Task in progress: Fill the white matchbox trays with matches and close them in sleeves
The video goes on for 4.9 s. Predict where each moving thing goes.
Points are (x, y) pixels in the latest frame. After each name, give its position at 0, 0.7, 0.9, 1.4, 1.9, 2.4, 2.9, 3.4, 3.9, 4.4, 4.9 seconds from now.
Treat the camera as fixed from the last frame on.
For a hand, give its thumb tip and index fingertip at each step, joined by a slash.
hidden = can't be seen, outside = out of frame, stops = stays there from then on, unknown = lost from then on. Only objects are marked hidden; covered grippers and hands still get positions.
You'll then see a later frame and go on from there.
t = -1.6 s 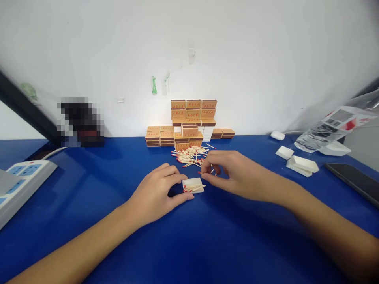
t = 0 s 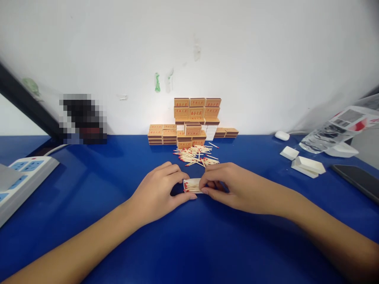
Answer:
red-tipped match: hidden hidden hidden hidden hidden (217, 169) (218, 171) (195, 190) hidden hidden hidden
small bunch of matches: hidden hidden hidden hidden hidden hidden hidden hidden (210, 162) (214, 165) (215, 170)
right hand: (205, 189)/(204, 196) (192, 190)/(199, 192) (195, 189)/(201, 191) (206, 181)/(204, 186) (204, 187)/(207, 194) (222, 164)/(222, 168) (223, 169)/(226, 172) (201, 185)/(203, 189) (213, 165)/(211, 161) (218, 167)/(222, 169) (218, 171)/(226, 173)

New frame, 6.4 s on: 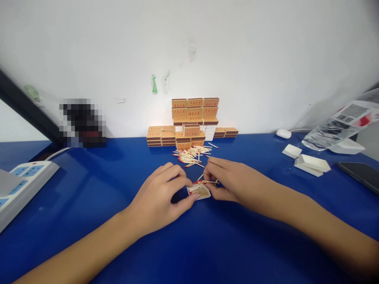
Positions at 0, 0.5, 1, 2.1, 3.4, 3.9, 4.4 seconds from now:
small bunch of matches: (204, 183) (207, 182) (199, 192) (199, 191) (199, 193) hidden hidden
red-tipped match: (194, 186) (193, 180) (189, 174) (180, 165) stops
left hand: (196, 193)/(194, 190) (188, 182)/(188, 185) (186, 176)/(184, 181) (179, 166)/(179, 170) (183, 167)/(183, 171) stops
right hand: (208, 184)/(210, 185) (211, 182)/(213, 184) (205, 188)/(203, 190) (207, 190)/(203, 185) (205, 187)/(203, 192) (203, 187)/(200, 192) (197, 195)/(195, 200)

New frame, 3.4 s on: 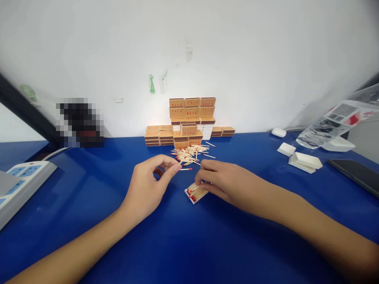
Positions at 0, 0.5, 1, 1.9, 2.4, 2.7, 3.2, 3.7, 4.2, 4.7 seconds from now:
red-tipped match: (179, 163) (179, 163) (179, 163) (186, 168) (190, 165) (189, 165) (198, 190) hidden hidden hidden
left hand: (180, 165)/(180, 169) (179, 165)/(179, 169) (180, 165)/(180, 168) (188, 168)/(186, 174) (193, 170)/(192, 178) (194, 170)/(193, 177) (197, 197)/(190, 187) (199, 200)/(189, 189) (195, 197)/(190, 190) (198, 201)/(193, 191)
right hand: (202, 184)/(200, 189) (200, 184)/(197, 189) (194, 191)/(192, 197) (182, 175)/(187, 178) (188, 169)/(190, 170) (189, 166)/(190, 173) (204, 183)/(201, 186) (205, 181)/(209, 183) (196, 187)/(198, 191) (194, 192)/(196, 196)

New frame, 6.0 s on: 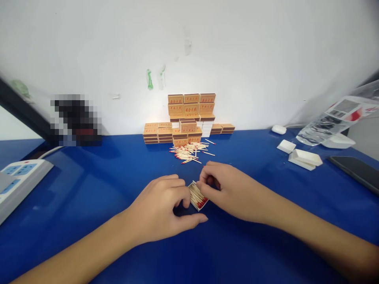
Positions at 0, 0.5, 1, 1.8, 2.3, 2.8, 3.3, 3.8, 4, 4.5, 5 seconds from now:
small bunch of matches: hidden (212, 167) (212, 167) (216, 168) (213, 168) (199, 189) (199, 192) hidden hidden hidden hidden
red-tipped match: hidden hidden hidden hidden hidden hidden hidden (207, 167) (207, 168) (214, 166) (209, 168)
left hand: (205, 220)/(181, 211) (205, 214)/(188, 195) (201, 205)/(190, 191) (201, 203)/(192, 191) (201, 204)/(192, 192) (200, 204)/(191, 192) stops
right hand: (199, 184)/(204, 190) (202, 178)/(217, 196) (211, 158)/(224, 165) (211, 162)/(219, 165) (212, 169)/(218, 174) (202, 190)/(208, 194) (204, 188)/(206, 193) (209, 170)/(215, 170) (210, 169)/(216, 173) (218, 165)/(222, 169) (213, 169)/(218, 173)

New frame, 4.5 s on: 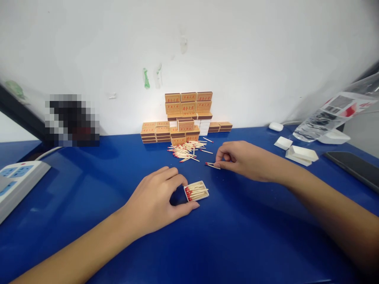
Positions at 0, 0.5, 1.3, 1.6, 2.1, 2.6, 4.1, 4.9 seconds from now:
red-tipped match: (212, 165) (207, 167) (196, 190) hidden hidden hidden hidden hidden
left hand: (197, 204)/(186, 192) (196, 202)/(186, 191) (196, 203)/(186, 192) (195, 203)/(184, 194) (195, 205)/(185, 193) (195, 204)/(185, 193) (193, 197)/(183, 187) (195, 205)/(188, 192)
right hand: (215, 164)/(220, 167) (211, 167)/(216, 171) (204, 191)/(209, 197) (198, 187)/(200, 191) (198, 186)/(200, 189) (199, 192)/(199, 195) (207, 154)/(209, 158) (203, 148)/(202, 145)

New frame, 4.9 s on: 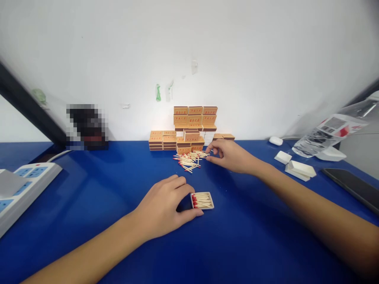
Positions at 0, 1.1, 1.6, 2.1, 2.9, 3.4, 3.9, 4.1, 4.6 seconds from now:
small bunch of matches: (204, 155) (218, 166) (201, 192) (202, 193) (202, 194) hidden hidden hidden hidden
left hand: (202, 212)/(194, 199) (200, 204)/(192, 193) (201, 205)/(193, 194) stops
right hand: (208, 158)/(207, 155) (225, 168)/(229, 171) (206, 194)/(207, 197) (209, 188)/(210, 192) (210, 195)/(214, 201) (203, 196)/(202, 199) (206, 200)/(201, 206) (207, 197)/(201, 203) (209, 193)/(199, 196)

